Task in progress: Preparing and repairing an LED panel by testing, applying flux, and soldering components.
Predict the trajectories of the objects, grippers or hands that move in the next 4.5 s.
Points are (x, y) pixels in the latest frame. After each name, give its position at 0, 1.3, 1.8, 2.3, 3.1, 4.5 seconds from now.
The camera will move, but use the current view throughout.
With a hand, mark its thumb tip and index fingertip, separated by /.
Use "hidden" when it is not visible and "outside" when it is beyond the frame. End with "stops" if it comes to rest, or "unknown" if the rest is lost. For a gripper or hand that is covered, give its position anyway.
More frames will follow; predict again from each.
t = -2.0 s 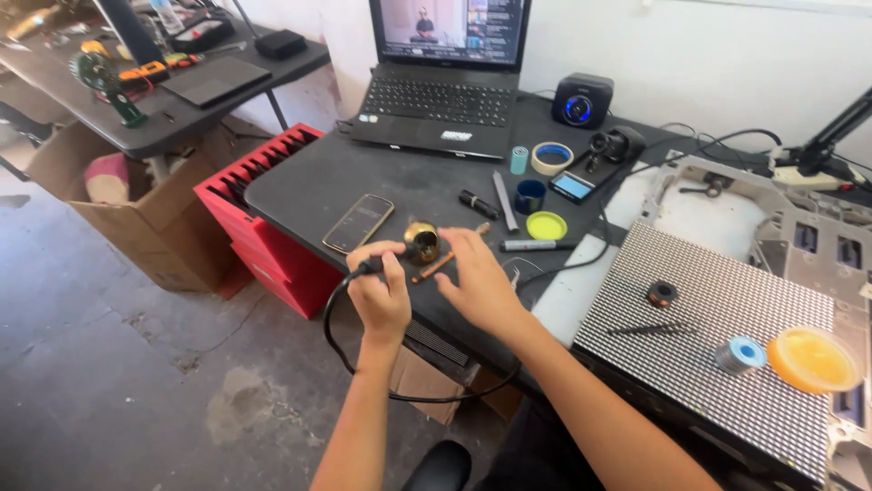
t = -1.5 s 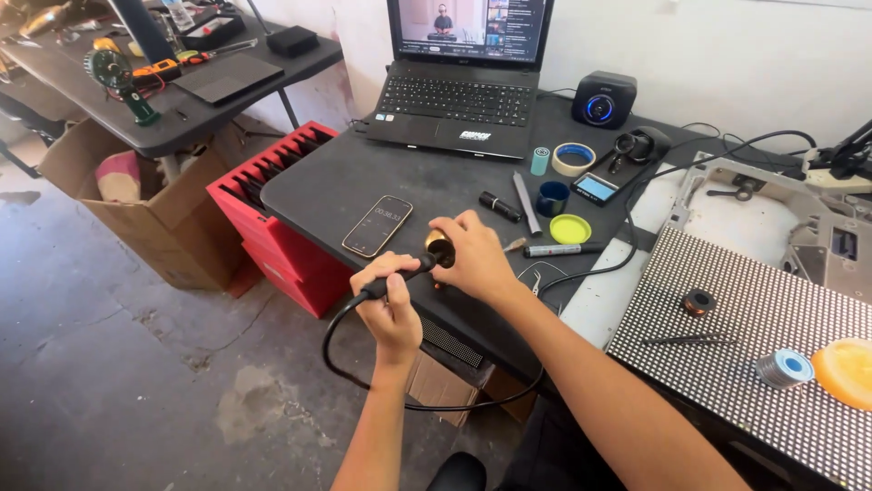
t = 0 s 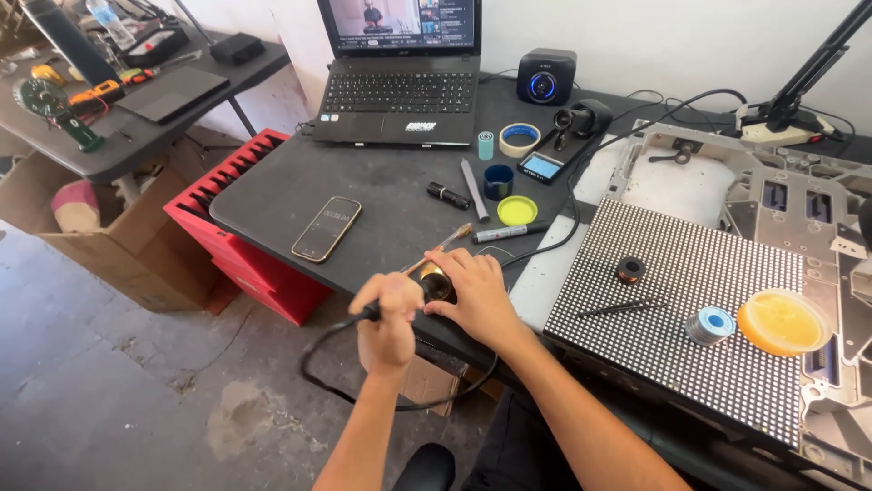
black soldering iron: (395, 301) (403, 365) (417, 378) (404, 358) (405, 360) (412, 346)
left hand: (391, 276)/(402, 319) (416, 371)/(422, 353) (449, 441)/(417, 367) (346, 238)/(303, 212) (344, 229)/(301, 204) (346, 239)/(289, 203)
right hand: (428, 315)/(429, 256) (418, 317)/(425, 270) (436, 358)/(410, 345) (387, 359)/(388, 341) (383, 371)/(382, 359) (388, 364)/(393, 348)

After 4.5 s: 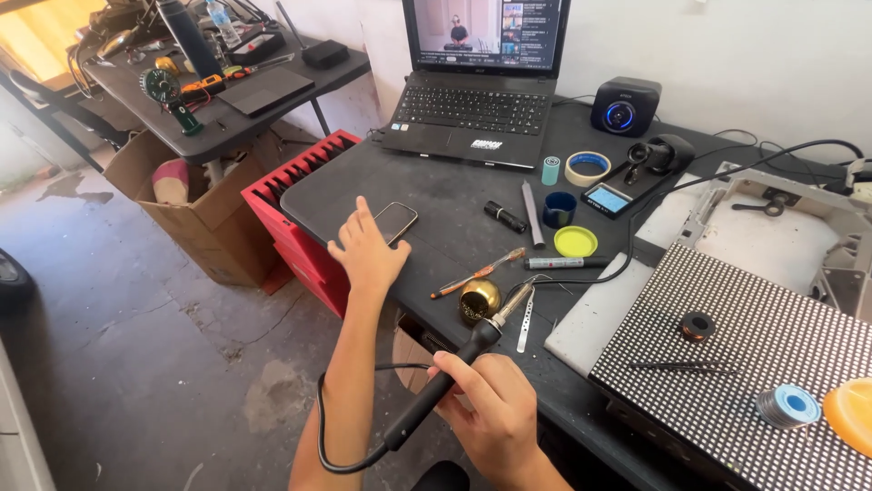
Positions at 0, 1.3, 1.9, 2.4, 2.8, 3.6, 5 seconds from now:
black soldering iron: (458, 361) (455, 357) (453, 378) (397, 357) (430, 307) (435, 311) (423, 311)
left hand: (403, 244)/(356, 202) (434, 301)/(417, 275) (473, 412)/(454, 366) (395, 358)/(400, 346) (440, 294)/(445, 297) (447, 296)/(447, 302) (433, 297)/(437, 303)
right hand: (432, 375)/(440, 360) (435, 367)/(438, 349) (457, 407)/(438, 363) (482, 336)/(488, 287) (481, 326)/(477, 275) stops

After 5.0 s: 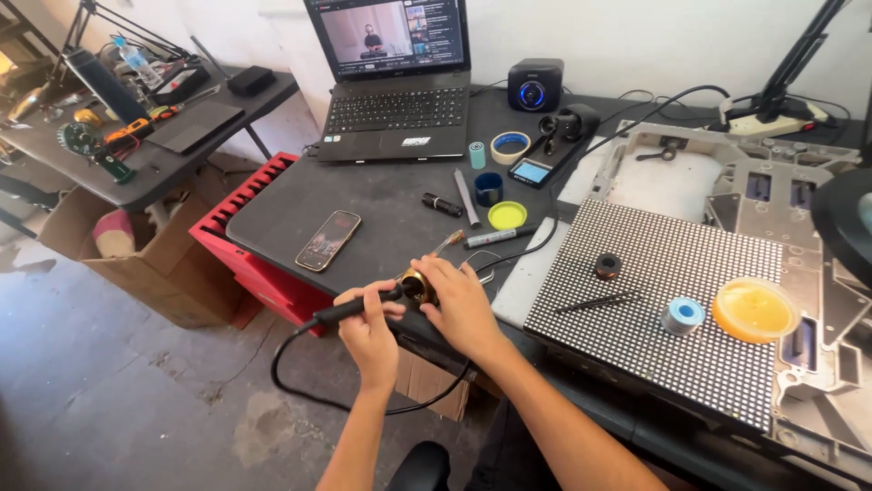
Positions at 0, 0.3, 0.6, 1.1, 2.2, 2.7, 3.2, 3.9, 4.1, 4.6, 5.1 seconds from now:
black soldering iron: (361, 303) (370, 296) (366, 300) (378, 317) (348, 321) (513, 273) (562, 324) (655, 364) (655, 364) (620, 370) (606, 380)
blue solder wire spool: (683, 315) (683, 315) (683, 315) (683, 315) (683, 315) (683, 315) (683, 315) (754, 445) (750, 452) (709, 458) (697, 444)
left hand: (367, 288)/(374, 293) (378, 284)/(383, 290) (373, 287)/(378, 293) (391, 301)/(389, 305) (325, 312)/(357, 314) (519, 277)/(519, 261) (568, 342)/(564, 321) (699, 432)/(697, 407) (708, 437)/(699, 411) (668, 431)/(667, 416) (648, 436)/(652, 421)
right hand: (425, 310)/(412, 264) (424, 311)/(410, 264) (425, 312)/(412, 266) (425, 313)/(413, 267) (462, 444)/(459, 406) (714, 386)/(718, 366) (670, 332)/(679, 296) (735, 439)/(798, 418) (733, 444)/(759, 428) (716, 461)/(699, 431) (694, 444)/(696, 414)

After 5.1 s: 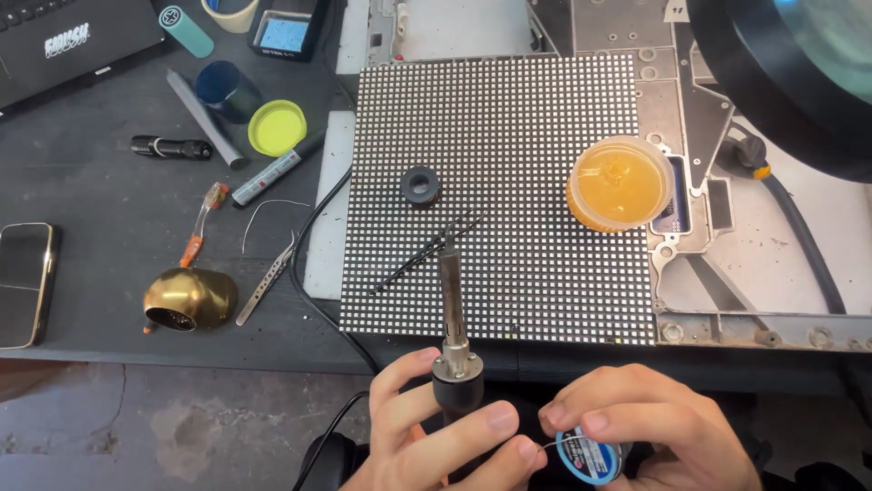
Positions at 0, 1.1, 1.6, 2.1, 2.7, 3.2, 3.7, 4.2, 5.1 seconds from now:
black soldering iron: (459, 389) (476, 382) (482, 390) (323, 295) (309, 210) (43, 287) (34, 277) outside outside
blue solder wire spool: (594, 453) (603, 435) (636, 438) (721, 372) (734, 356) (645, 316) (741, 229) (749, 270) (747, 290)
left hand: (532, 448)/(531, 449) (545, 438)/(543, 447) (550, 464)/(551, 468) (372, 315)/(388, 295) (372, 236)/(371, 204) outside outside outside (308, 36)/(253, 6)
right hand: (594, 487)/(586, 430) (589, 457)/(583, 415) (599, 435)/(586, 418) (707, 370)/(717, 345) (693, 336)/(713, 316) (589, 349)/(641, 276) (729, 247)/(731, 233) (721, 263)/(771, 251) (715, 284)/(765, 270)

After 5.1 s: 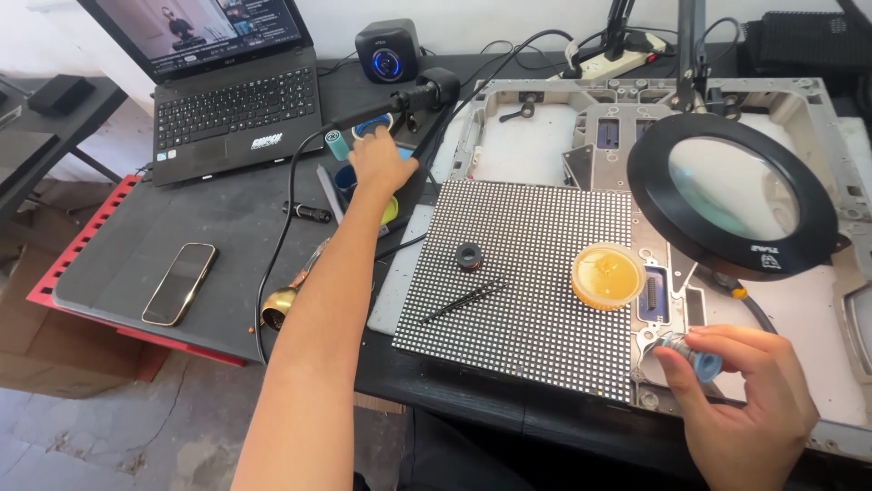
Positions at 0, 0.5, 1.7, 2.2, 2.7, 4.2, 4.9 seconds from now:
blue solder wire spool: (692, 359) (712, 354) hidden hidden (777, 387) (813, 312) (798, 300)
round tub of orange flux: (608, 276) (608, 276) (608, 276) (608, 276) (608, 276) (607, 269) (590, 348)
left hand: (414, 160)/(386, 139) (428, 165)/(391, 141) (396, 63)/(390, 58) (400, 75)/(397, 60) (408, 75)/(403, 57) (623, 314)/(620, 223) (609, 411)/(574, 293)
right hand: (662, 344)/(695, 338) (681, 337)/(705, 335) unknown

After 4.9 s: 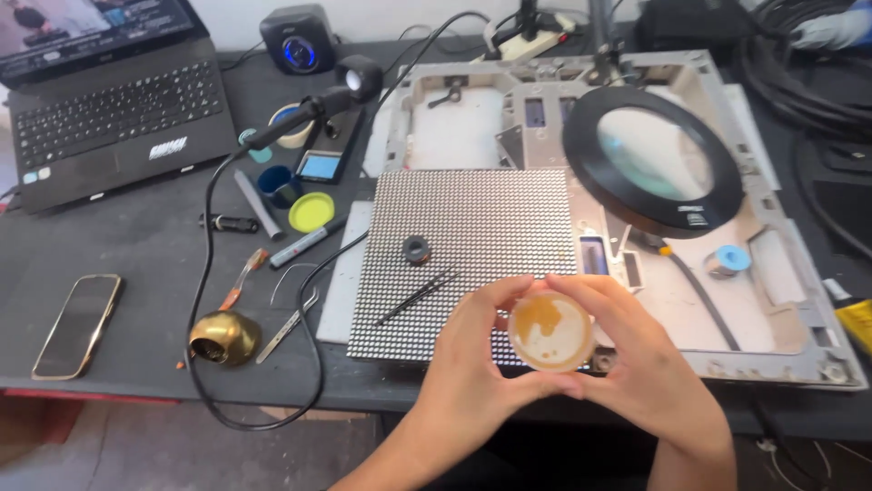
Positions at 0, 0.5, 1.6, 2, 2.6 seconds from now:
round tub of orange flux: (550, 330) (596, 313) (571, 369) (569, 379) (569, 382)
black curved tweezers: (416, 296) (425, 288) (478, 315) (513, 314) (506, 319)
left hand: (580, 393)/(532, 280) (426, 302)/(413, 282) (472, 300)/(474, 283) (491, 324)/(494, 311) (499, 324)/(504, 312)
right hand: (551, 386)/(551, 280) (553, 332)/(592, 258) (540, 335)/(555, 271) (538, 344)/(553, 275) (536, 344)/(550, 277)

